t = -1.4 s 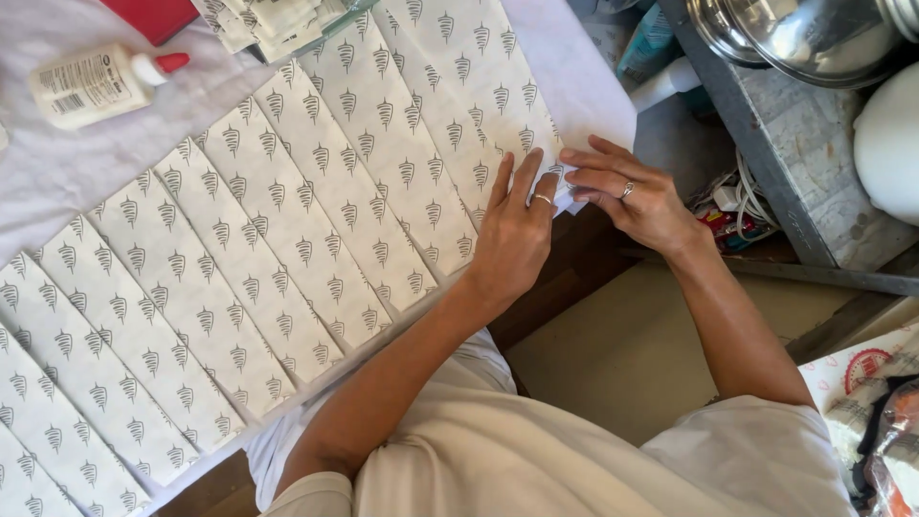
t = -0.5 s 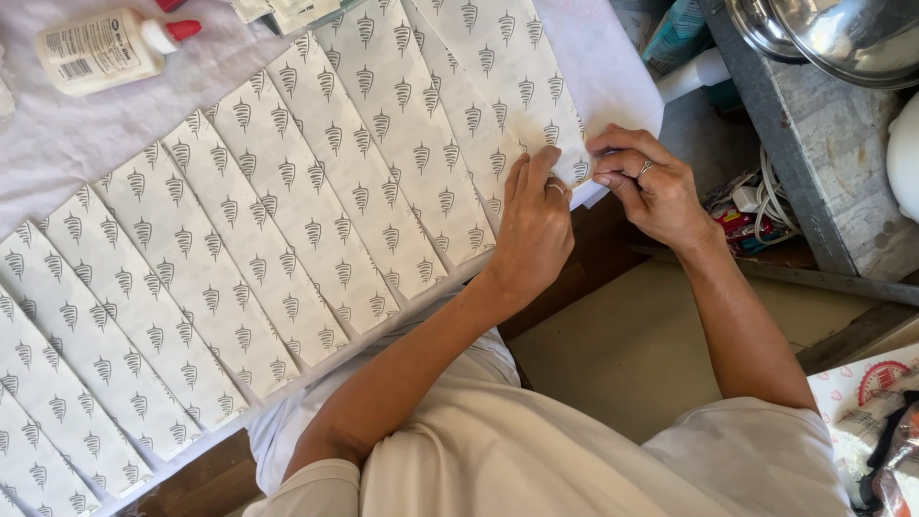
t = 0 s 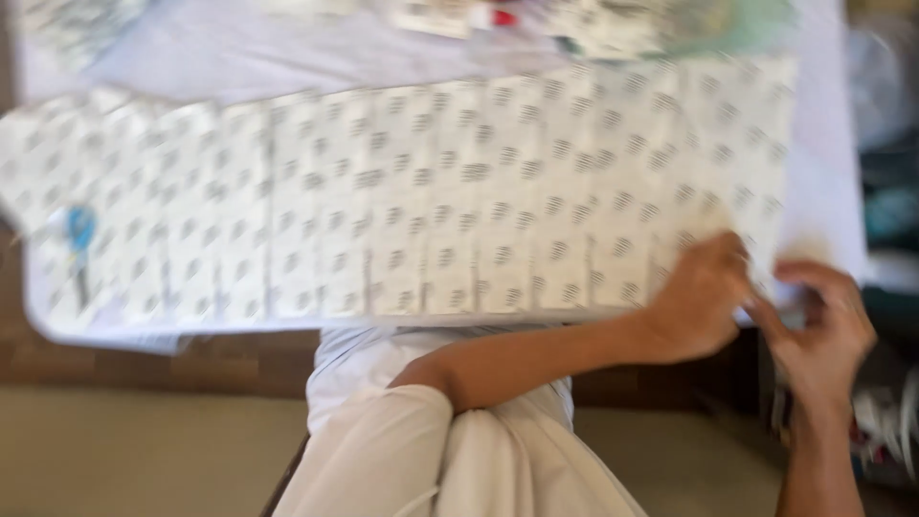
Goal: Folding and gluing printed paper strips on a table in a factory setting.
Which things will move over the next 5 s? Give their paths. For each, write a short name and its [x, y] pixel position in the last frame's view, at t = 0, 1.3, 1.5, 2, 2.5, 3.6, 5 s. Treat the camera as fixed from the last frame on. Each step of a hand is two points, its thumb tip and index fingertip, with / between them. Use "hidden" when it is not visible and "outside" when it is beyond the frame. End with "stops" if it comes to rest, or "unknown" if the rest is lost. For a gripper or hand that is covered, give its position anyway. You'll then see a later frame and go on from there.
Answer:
white printed paper strip: [740, 172] [741, 168] [739, 170] [738, 173] [801, 159] [810, 168] [810, 168]
white printed paper strip: [682, 184] [682, 184] [682, 184] [682, 184] [700, 172] [703, 178] [708, 169]
left hand: [731, 302]/[739, 312] [728, 291]/[736, 286] [727, 287]/[733, 283] [746, 296]/[743, 297] [667, 291]/[679, 281] [681, 299]/[678, 295] [674, 288]/[681, 272]
right hand: [753, 290]/[782, 276] [764, 293]/[787, 285] [762, 290]/[782, 284] [752, 288]/[750, 265] [792, 258]/[799, 239] [718, 295]/[718, 292] [699, 281]/[730, 276]

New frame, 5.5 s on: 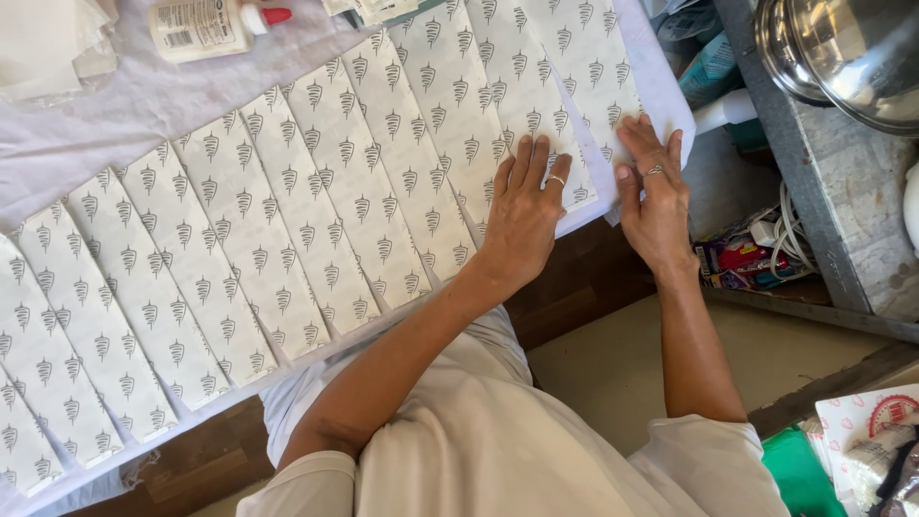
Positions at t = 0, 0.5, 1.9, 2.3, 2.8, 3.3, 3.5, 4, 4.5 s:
white printed paper strip: [592, 60] [596, 68] [571, 97] stops
white printed paper strip: [527, 93] [535, 90] [514, 121] stops
white printed paper strip: [455, 118] [455, 118] [469, 132] [468, 135] [471, 140] [465, 132] [468, 128] [463, 132] [457, 135]
left hand: [552, 209]/[563, 158] [563, 197]/[568, 157] [508, 257]/[505, 251] [501, 243]/[497, 248] [500, 238]/[494, 234] [514, 232]/[496, 219] [506, 235]/[496, 220] [501, 240]/[497, 223] [468, 237]/[454, 214]
right hand: [622, 162]/[619, 133] [624, 168]/[623, 140] [536, 237]/[533, 236] [531, 234]/[533, 233] [517, 229]/[522, 214] [524, 225]/[522, 210] [524, 225]/[523, 212] [505, 231]/[509, 211] [508, 232]/[484, 210]

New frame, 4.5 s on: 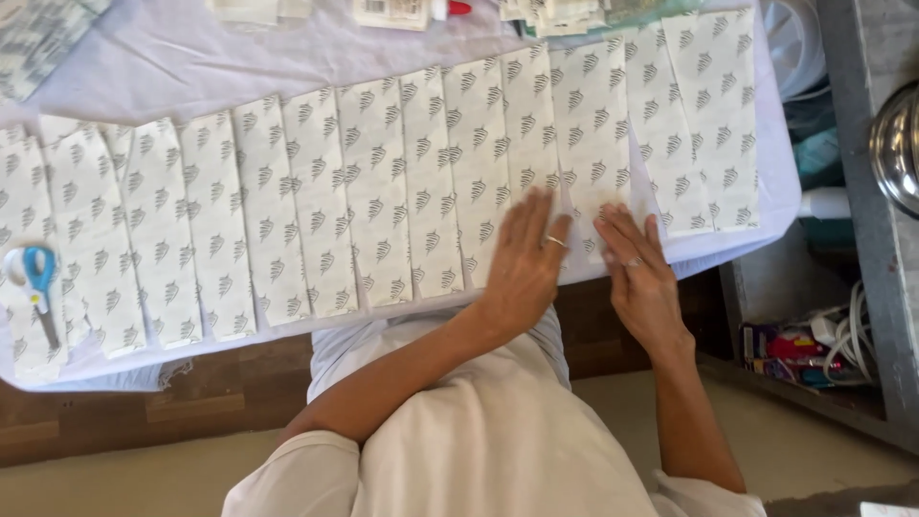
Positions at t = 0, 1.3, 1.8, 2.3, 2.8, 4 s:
white printed paper strip: [593, 148] [651, 149] stops
white printed paper strip: [533, 158] [560, 159] [561, 159] [562, 158] [562, 157] [583, 145]
white printed paper strip: [480, 172] [480, 172] [480, 172] [480, 172] [480, 172] [497, 164]
left hand: [569, 242]/[566, 217] [572, 276]/[574, 265] [572, 272]/[566, 269] [569, 264]/[564, 263] [564, 263]/[568, 255] [514, 248]/[532, 219]
right hand: [609, 248]/[596, 221] [598, 271]/[597, 258] [603, 267]/[600, 265] [596, 258]/[607, 261] [602, 249]/[611, 253] [585, 255]/[587, 216]

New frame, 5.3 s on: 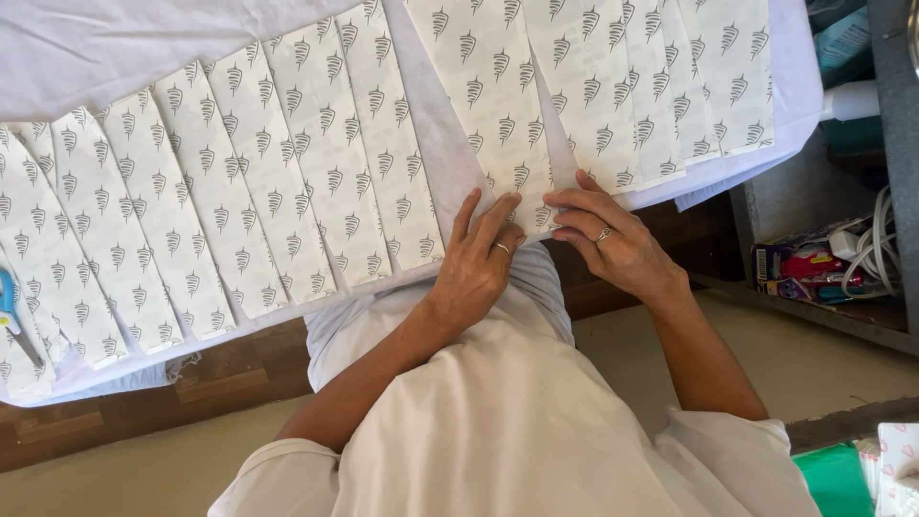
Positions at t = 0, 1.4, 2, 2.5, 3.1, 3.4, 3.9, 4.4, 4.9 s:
white printed paper strip: [491, 108] [487, 104] [480, 107] [474, 107] [522, 102] stops
white printed paper strip: [389, 136] [389, 136] [389, 136] [404, 134] [452, 119] stops
left hand: [519, 233]/[516, 232] [509, 224]/[507, 211] [510, 221]/[510, 207] [495, 219]/[457, 179] [481, 254]/[484, 225] [483, 253]/[479, 253] [479, 240]/[470, 246] [480, 240]/[469, 246] [492, 231]/[471, 228]
right hand: [553, 231]/[552, 218] [550, 207]/[553, 205] [531, 215]/[548, 208] [525, 223]/[513, 185] [503, 251]/[493, 225] [511, 247]/[506, 234] [507, 236]/[514, 237] [484, 232]/[501, 218] [503, 226]/[501, 220]

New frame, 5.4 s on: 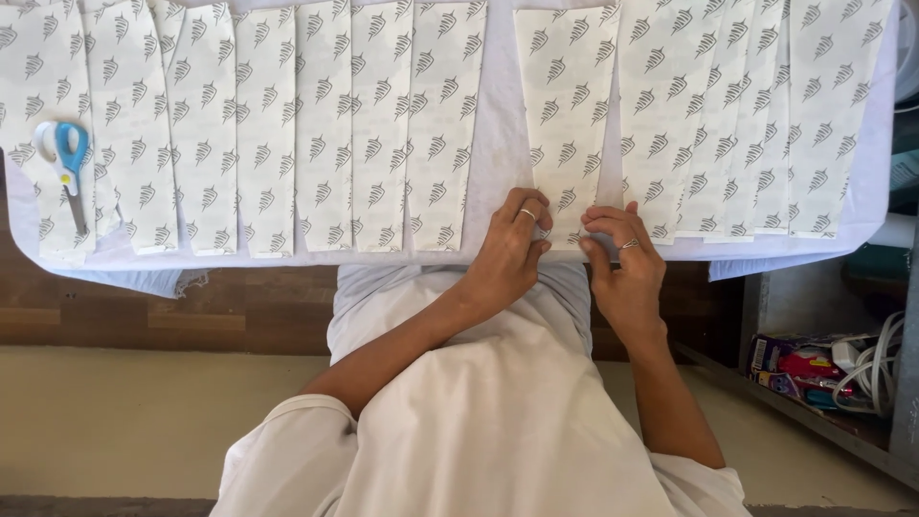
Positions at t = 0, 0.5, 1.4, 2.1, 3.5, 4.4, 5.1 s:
white printed paper strip: [566, 126] [569, 127] [618, 121] stops
white printed paper strip: [444, 126] [449, 129] [524, 129] [522, 134] [524, 132] [578, 117] [570, 121]
white printed paper strip: [381, 128] [381, 128] [381, 128] [381, 128] [381, 128] [501, 118] [492, 134]
left hand: [542, 239]/[546, 230] [521, 208]/[492, 174] [515, 255]/[511, 250] [513, 242]/[500, 247] [506, 245]/[503, 230] [553, 219]/[534, 164] [482, 257]/[477, 251]
right hand: [583, 233]/[586, 229] [571, 237]/[568, 209] [537, 257]/[534, 240] [539, 247]/[543, 252] [529, 235]/[542, 228] [586, 222]/[569, 186] [507, 260]/[509, 250]

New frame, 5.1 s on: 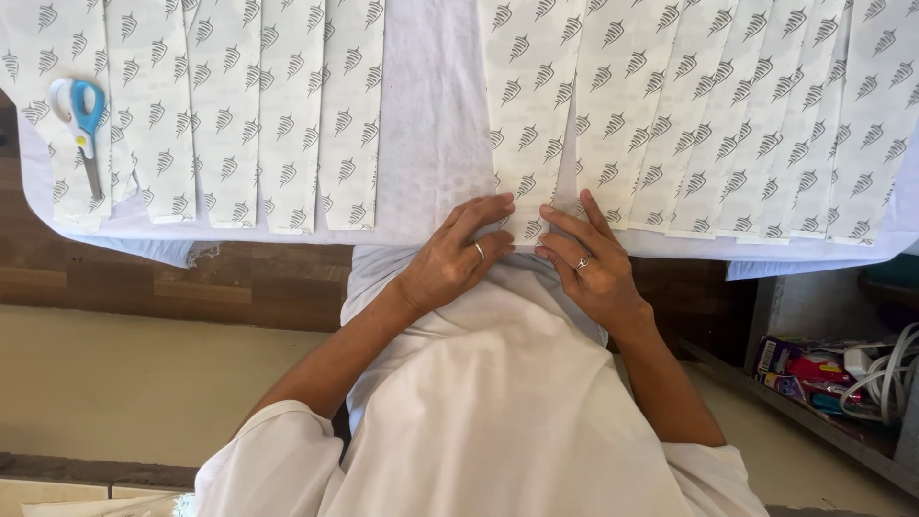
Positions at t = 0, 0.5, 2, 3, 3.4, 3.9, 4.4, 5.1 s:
white printed paper strip: [620, 108] [620, 108] [620, 108] [601, 95] stops
white printed paper strip: [350, 103] [350, 103] [350, 103] [507, 103] [506, 116] [504, 116] [505, 108] [504, 105]
left hand: [510, 244]/[505, 238] [511, 229]/[501, 233] [500, 225]/[507, 218] [492, 242]/[494, 202] [485, 246]/[484, 241] [484, 229]/[475, 235] [484, 229]/[472, 223] [476, 228]/[472, 221]
right hand: [534, 248]/[538, 238] [540, 234]/[546, 238] [542, 226]/[544, 214] [519, 239]/[519, 217] [510, 249]/[512, 235] [513, 235]/[520, 237] [496, 230]/[514, 223] [510, 225]/[517, 224]

